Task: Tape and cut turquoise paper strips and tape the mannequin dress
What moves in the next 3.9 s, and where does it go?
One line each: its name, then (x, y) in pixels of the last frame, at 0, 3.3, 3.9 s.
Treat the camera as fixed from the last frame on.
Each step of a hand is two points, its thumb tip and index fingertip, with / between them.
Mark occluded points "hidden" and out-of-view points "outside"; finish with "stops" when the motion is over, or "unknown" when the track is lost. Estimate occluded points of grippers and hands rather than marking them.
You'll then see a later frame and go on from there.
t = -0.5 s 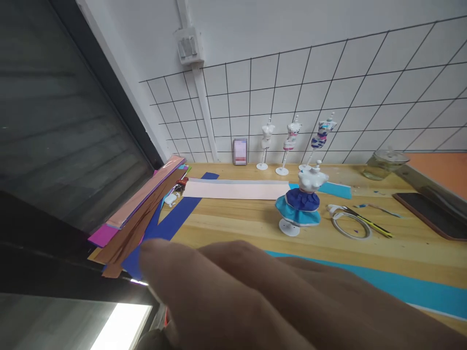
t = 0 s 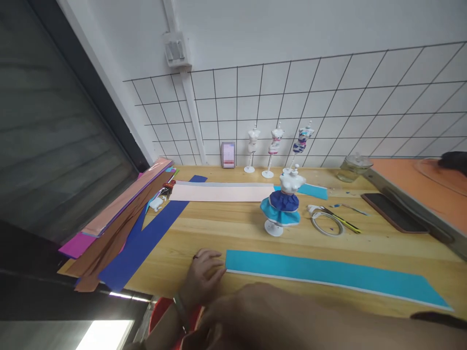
small white mannequin with navy and turquoise paper skirt: (283, 202) (246, 201) (275, 218)
left hand: (223, 269)/(225, 266) (247, 191)/(251, 172) (278, 206)/(284, 181)

